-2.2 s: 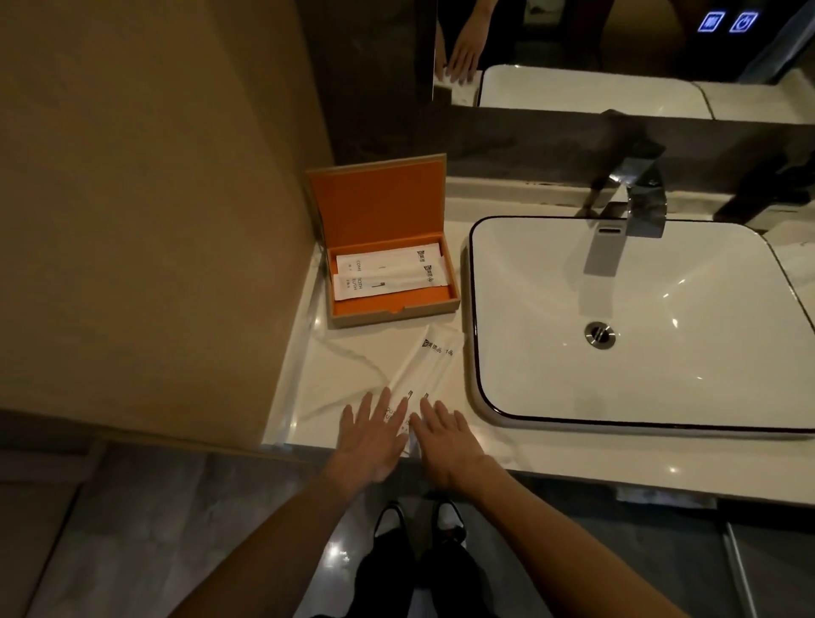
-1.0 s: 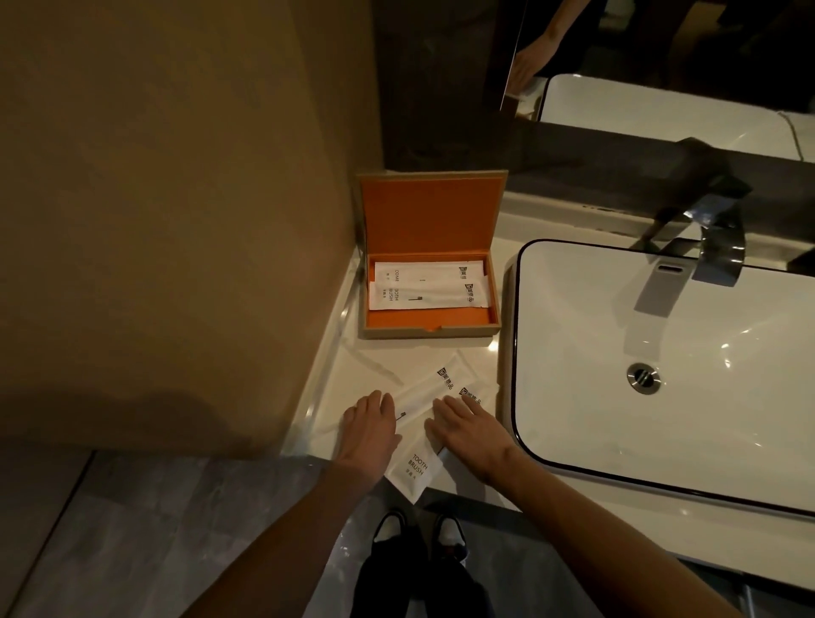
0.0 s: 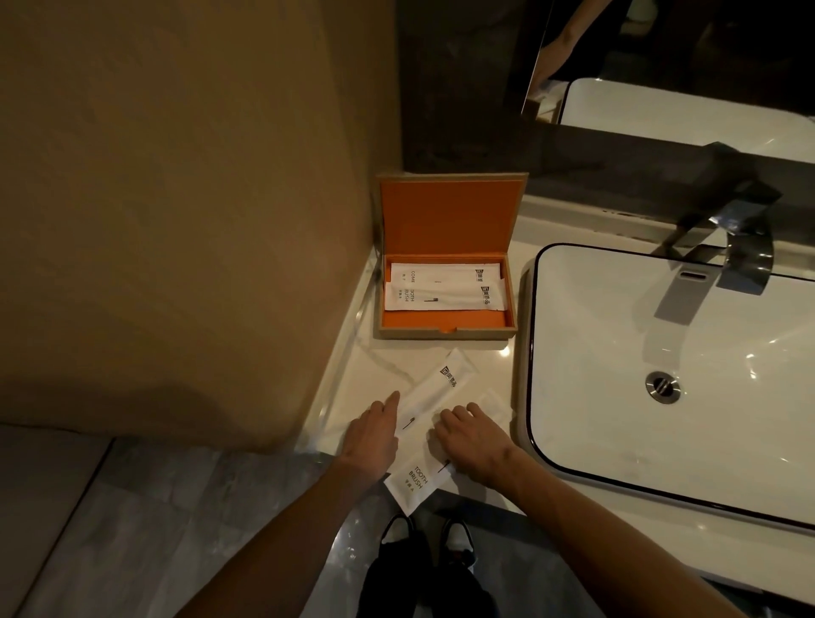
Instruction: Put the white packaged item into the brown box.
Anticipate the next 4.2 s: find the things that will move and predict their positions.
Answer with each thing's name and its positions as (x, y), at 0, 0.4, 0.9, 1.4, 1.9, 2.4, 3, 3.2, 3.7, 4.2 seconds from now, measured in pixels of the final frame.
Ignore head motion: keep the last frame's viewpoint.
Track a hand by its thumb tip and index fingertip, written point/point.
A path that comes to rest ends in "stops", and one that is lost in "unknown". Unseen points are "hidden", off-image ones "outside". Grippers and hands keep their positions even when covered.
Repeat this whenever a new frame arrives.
white toothbrush packet: (419, 401) (414, 401) (415, 377) (394, 324) (433, 274) (449, 273) (450, 278) stops
white toothbrush packet: (446, 450) (443, 443) (447, 414) (477, 359) (459, 318) (455, 309) (450, 310) (451, 309) (447, 321) (447, 315)
left hand: (394, 431)/(394, 386) (394, 429)/(393, 385) (395, 405)/(388, 365) (381, 356)/(366, 323) (420, 292)/(408, 266) (435, 283)/(433, 259) (409, 273)/(441, 252) (406, 280)/(441, 259) (431, 284)/(440, 263) (435, 292)/(432, 265)
right hand: (449, 447)/(438, 421) (447, 441)/(438, 424) (460, 425)/(448, 401) (490, 399)/(482, 370) (466, 356)/(460, 324) (450, 340)/(456, 319) (442, 334)/(448, 313) (439, 316)/(450, 316) (439, 365)/(448, 334) (443, 332)/(446, 311)

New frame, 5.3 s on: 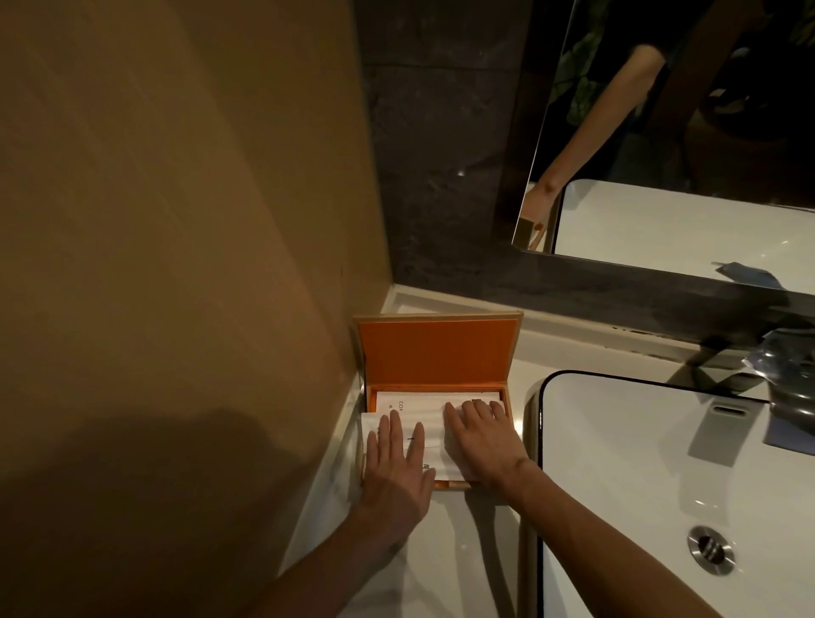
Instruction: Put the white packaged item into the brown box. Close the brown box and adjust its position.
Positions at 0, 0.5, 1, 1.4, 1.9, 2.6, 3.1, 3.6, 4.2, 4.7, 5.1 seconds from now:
left hand: (434, 485)/(415, 446) (429, 471)/(413, 439) (395, 447)/(372, 415) (404, 455)/(384, 437) (424, 474)/(404, 451) (440, 463)/(417, 450) (425, 521)/(404, 475) (429, 484)/(412, 446) (435, 475)/(421, 429) (383, 486)/(359, 447) (390, 481)/(346, 429)
right hand: (449, 450)/(446, 400) (428, 402)/(421, 379) (428, 417)/(423, 408) (437, 408)/(433, 403) (429, 402)/(423, 397) (426, 463)/(441, 407) (438, 485)/(452, 472) (446, 488)/(449, 469) (449, 476)/(455, 435) (429, 359)/(421, 314) (440, 347)/(426, 309)

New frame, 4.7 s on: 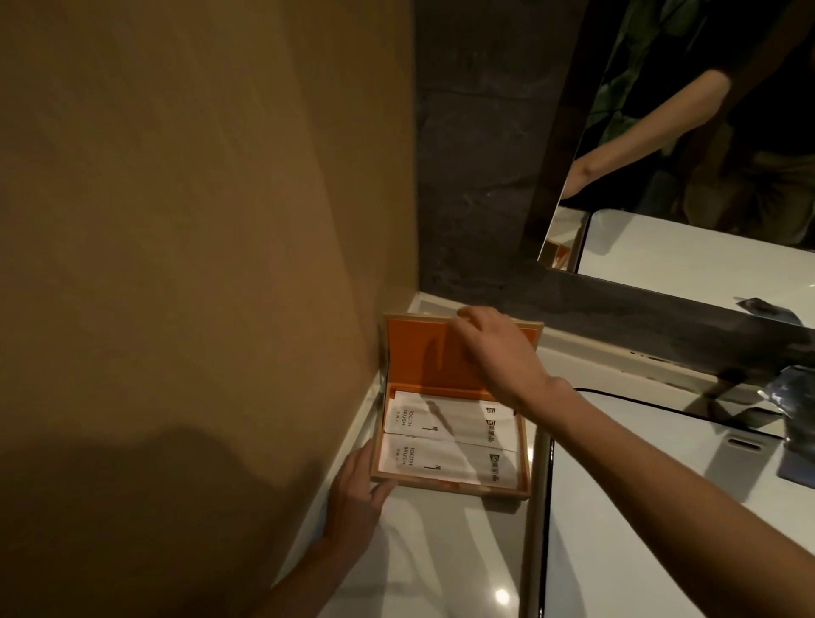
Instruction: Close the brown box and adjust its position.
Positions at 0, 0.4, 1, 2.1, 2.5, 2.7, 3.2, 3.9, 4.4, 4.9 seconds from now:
brown box with orange lining: (455, 415) (454, 418) (454, 436) (453, 435) (454, 435) (452, 435) (453, 424) (462, 396) (467, 368) (467, 350)
left hand: (396, 480)/(376, 440) (402, 477)/(364, 423) (389, 481)/(368, 437) (388, 479)/(370, 440) (399, 483)/(380, 441) (397, 482)/(379, 435) (391, 465)/(380, 423) (400, 429)/(394, 398) (408, 399)/(405, 373) (420, 381)/(419, 360)
right hand: (452, 360)/(448, 317) (462, 351)/(451, 314) (482, 430)/(461, 406) (478, 539)/(457, 481) (471, 525)/(463, 466) (462, 496)/(476, 451) (456, 472)/(470, 428) (464, 439)/(478, 399) (469, 407)/(481, 371) (466, 390)/(480, 356)

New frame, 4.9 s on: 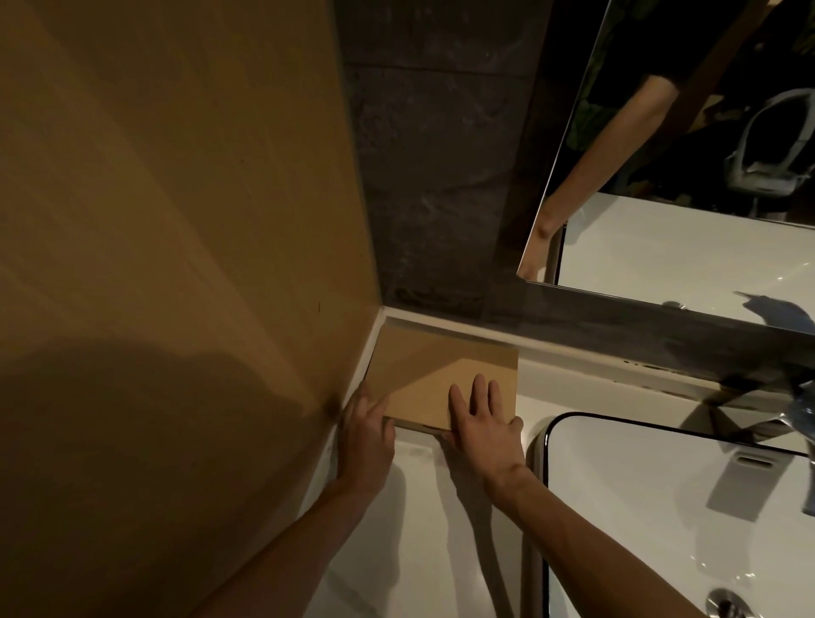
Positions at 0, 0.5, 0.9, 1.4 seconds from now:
left hand: (389, 419)/(387, 393) (420, 444)/(410, 399) (423, 411)/(414, 372) (416, 433)/(413, 392)

